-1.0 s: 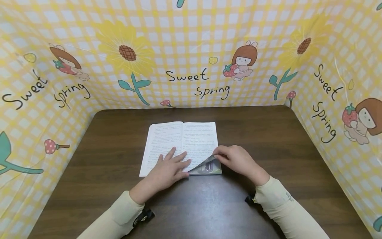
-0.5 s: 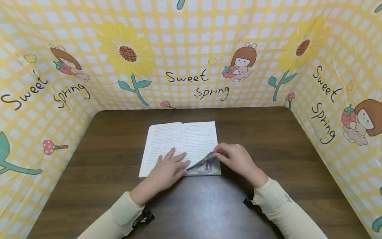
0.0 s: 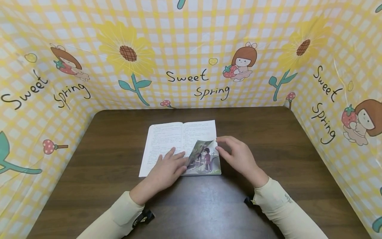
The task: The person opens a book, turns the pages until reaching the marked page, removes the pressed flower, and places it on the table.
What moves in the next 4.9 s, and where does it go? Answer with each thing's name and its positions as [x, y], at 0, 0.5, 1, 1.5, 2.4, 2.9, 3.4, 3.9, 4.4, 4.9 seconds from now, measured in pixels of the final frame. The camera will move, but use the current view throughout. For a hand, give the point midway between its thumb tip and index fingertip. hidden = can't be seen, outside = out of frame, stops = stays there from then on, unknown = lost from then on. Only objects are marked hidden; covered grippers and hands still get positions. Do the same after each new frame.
left hand: [181, 162] [172, 148] [176, 151] [175, 158] [177, 161] [182, 164] [184, 168] [184, 165] [184, 165] [177, 153]
right hand: [209, 145] [206, 151] [204, 161] [205, 165] [205, 165] [210, 167] [208, 158] [207, 155] [208, 153] [210, 146]

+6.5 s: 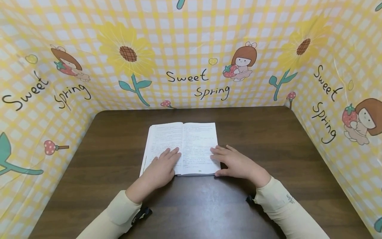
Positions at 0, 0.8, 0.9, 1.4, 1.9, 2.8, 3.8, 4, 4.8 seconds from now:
left hand: [171, 159] [177, 163] [178, 163] [184, 167] [184, 169] [175, 149] [175, 158] [175, 159] [182, 165]
right hand: [206, 164] [210, 166] [209, 165] [208, 158] [208, 155] [207, 151] [206, 166] [206, 166] [209, 167]

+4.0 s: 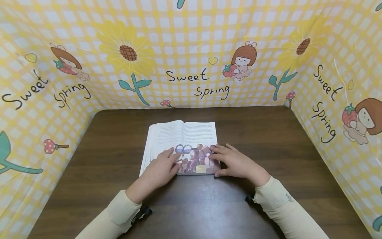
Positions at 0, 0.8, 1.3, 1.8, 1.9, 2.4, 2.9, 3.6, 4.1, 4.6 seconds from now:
left hand: [174, 159] [181, 164] [184, 168] [184, 167] [185, 168] [183, 166] [180, 158] [173, 147] [173, 157] [172, 158]
right hand: [205, 165] [209, 167] [209, 162] [208, 157] [207, 157] [207, 152] [211, 148] [207, 160] [205, 170] [206, 169]

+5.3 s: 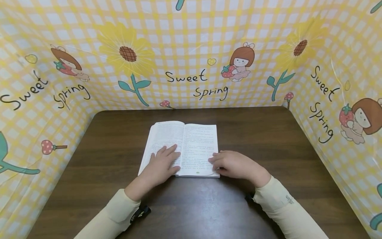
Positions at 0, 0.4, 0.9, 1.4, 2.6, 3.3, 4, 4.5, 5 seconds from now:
left hand: [174, 160] [178, 165] [182, 170] [182, 169] [173, 151] [168, 157] [172, 161] [172, 162] [178, 165]
right hand: [210, 170] [207, 163] [206, 159] [205, 156] [206, 150] [203, 163] unknown

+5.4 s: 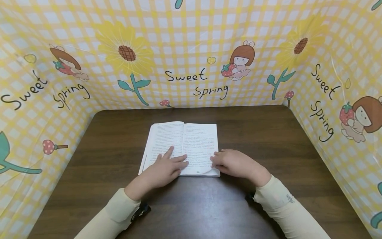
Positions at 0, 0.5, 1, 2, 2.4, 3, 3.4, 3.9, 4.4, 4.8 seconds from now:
left hand: [180, 166] [182, 169] [181, 167] [173, 147] [175, 149] [174, 153] [175, 158] [176, 158] [178, 161] [180, 163]
right hand: [209, 166] [207, 158] [205, 154] [206, 149] [203, 163] [203, 167] unknown

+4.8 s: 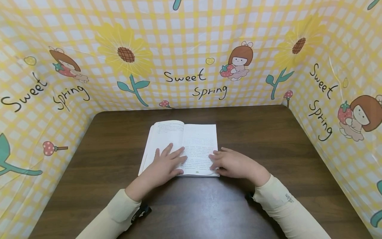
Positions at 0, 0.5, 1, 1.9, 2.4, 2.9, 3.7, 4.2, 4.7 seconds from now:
left hand: [179, 163] [182, 167] [183, 167] [182, 165] [177, 165] [172, 148] [173, 151] [173, 156] [170, 159]
right hand: [208, 169] [206, 160] [205, 156] [204, 152] [205, 149] [203, 157] [204, 166] stops

